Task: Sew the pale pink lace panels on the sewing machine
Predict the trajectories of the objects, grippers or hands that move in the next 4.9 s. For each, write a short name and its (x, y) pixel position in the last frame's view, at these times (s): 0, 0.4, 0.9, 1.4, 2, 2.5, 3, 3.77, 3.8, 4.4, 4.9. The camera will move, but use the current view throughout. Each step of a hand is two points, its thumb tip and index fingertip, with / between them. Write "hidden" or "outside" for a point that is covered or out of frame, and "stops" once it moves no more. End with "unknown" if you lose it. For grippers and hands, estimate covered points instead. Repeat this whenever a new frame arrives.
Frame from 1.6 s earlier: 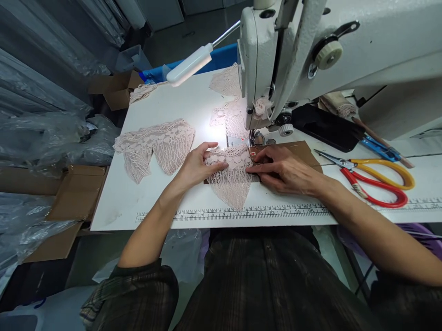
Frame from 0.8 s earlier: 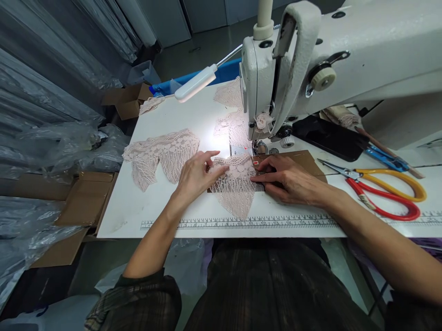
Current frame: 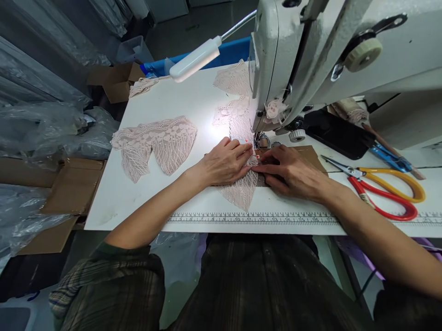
pale pink lace panel: (240, 182) (242, 180) (243, 177) (244, 177) (245, 170) (245, 159) (243, 156) (243, 152) (243, 152) (243, 154) (242, 148)
left hand: (249, 169)/(251, 156) (248, 166)/(253, 153) (249, 165)/(254, 150) (251, 165)/(256, 153) (249, 169)/(254, 159) (249, 159)/(253, 148) (234, 141)/(236, 128) (246, 174)/(243, 176) (246, 174)/(243, 176) (248, 166)/(251, 164) (249, 174)/(250, 173)
right hand: (266, 176)/(251, 173) (264, 175)/(252, 170) (265, 171)/(253, 167) (266, 172)/(253, 167) (266, 167)/(254, 158) (264, 166)/(255, 157) (271, 161)/(260, 147) (270, 165)/(257, 155) (271, 165)/(258, 154) (262, 171)/(258, 165) (263, 188)/(253, 179)

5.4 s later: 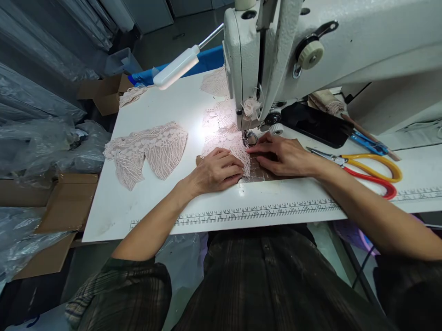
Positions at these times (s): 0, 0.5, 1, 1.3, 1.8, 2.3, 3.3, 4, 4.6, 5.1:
pale pink lace panel: (231, 147) (232, 149) (229, 144) (228, 142) (226, 140) (225, 138) (224, 131) (223, 128) (221, 124) (218, 118)
left hand: (241, 175)/(242, 176) (241, 178)/(244, 178) (238, 180)/(245, 179) (239, 180)/(244, 174) (241, 179)/(245, 165) (241, 175)/(245, 157) (243, 167)/(245, 149) (245, 166)/(246, 145) (239, 154)/(243, 139) (233, 131)/(223, 139)
right hand: (259, 160)/(247, 154) (259, 162)/(245, 158) (259, 164)/(246, 161) (258, 162)/(245, 157) (256, 160)/(245, 152) (255, 161)/(245, 152) (255, 160)/(246, 151) (266, 128)/(266, 146) (266, 146)/(264, 141) (267, 143)/(269, 146)

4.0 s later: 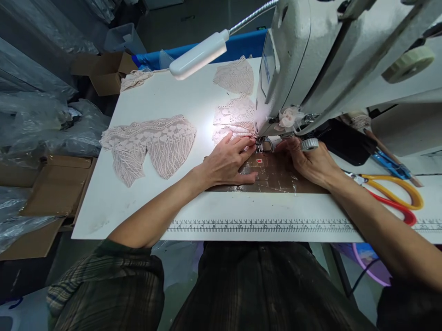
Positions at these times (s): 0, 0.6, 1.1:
pale pink lace panel: (237, 130) (236, 126) (233, 119)
left hand: (256, 174)/(259, 152) (252, 161)/(257, 145) (248, 135)/(234, 142)
right hand: (287, 138)/(280, 154) (282, 155)/(278, 149) (283, 152)/(284, 154)

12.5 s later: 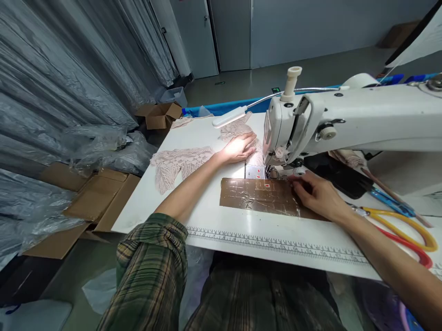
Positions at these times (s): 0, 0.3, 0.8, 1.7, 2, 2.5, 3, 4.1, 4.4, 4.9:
pale pink lace panel: (181, 164) (181, 164) (184, 166) (183, 166) (182, 165) (148, 162) (75, 182) (268, 245) (273, 200) (272, 198)
left hand: (255, 149)/(254, 143) (216, 162)/(214, 155) (195, 165)/(194, 172) (201, 167)/(202, 172) (202, 167)/(202, 171) (117, 148)/(132, 145) (82, 169)/(64, 167) (246, 201)/(242, 204) (240, 181)/(238, 181) (256, 210)/(253, 192)
right hand: (295, 185)/(289, 183) (291, 193)/(285, 190) (289, 198)/(284, 193) (279, 200)/(271, 191) (217, 188)/(208, 171) (208, 183)/(204, 172) (206, 185)/(199, 171) (302, 268)/(304, 268) (288, 183)/(295, 188) (288, 192)/(291, 185)

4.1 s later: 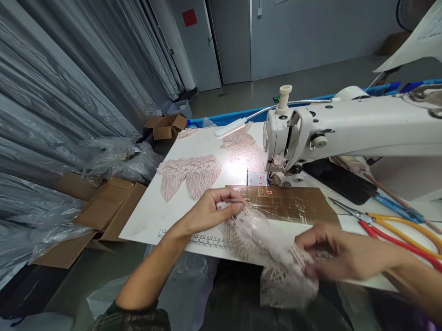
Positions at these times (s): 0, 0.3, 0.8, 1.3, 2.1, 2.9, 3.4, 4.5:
pale pink lace panel: (268, 248) (274, 206) (274, 204) (256, 210) (253, 205) (251, 202) stops
left hand: (247, 206)/(244, 209) (243, 188)/(240, 188) (258, 216)/(256, 198) (257, 202)/(251, 186) (253, 197)/(246, 183) (246, 196)/(246, 185) (250, 199)/(253, 196) (259, 234)/(257, 233)
right hand: (305, 274)/(309, 276) (290, 189)/(298, 194) (290, 198)/(293, 191) (280, 194)/(274, 188) (277, 203)/(264, 192) (278, 210)/(265, 198) (272, 201)/(265, 191) (279, 206)/(265, 201)

